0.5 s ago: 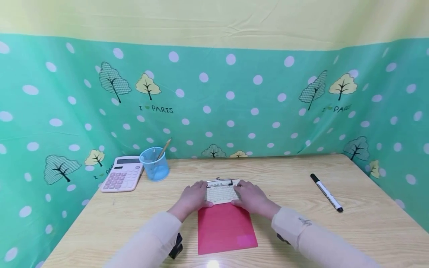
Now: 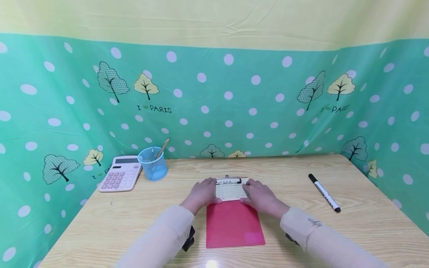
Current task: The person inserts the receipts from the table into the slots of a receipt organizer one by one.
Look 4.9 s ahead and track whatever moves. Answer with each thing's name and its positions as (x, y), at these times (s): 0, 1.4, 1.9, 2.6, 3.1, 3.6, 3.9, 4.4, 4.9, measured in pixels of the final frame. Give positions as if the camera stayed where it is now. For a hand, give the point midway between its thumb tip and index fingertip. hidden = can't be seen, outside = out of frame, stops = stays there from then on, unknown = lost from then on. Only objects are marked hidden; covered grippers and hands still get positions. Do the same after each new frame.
left hand: (215, 192) (219, 188) (221, 188) (220, 188) (224, 189) (225, 187) (226, 188) (220, 192) (215, 210)
right hand: (240, 196) (233, 183) (229, 183) (229, 182) (233, 183) (232, 182) (233, 182) (240, 188) (249, 210)

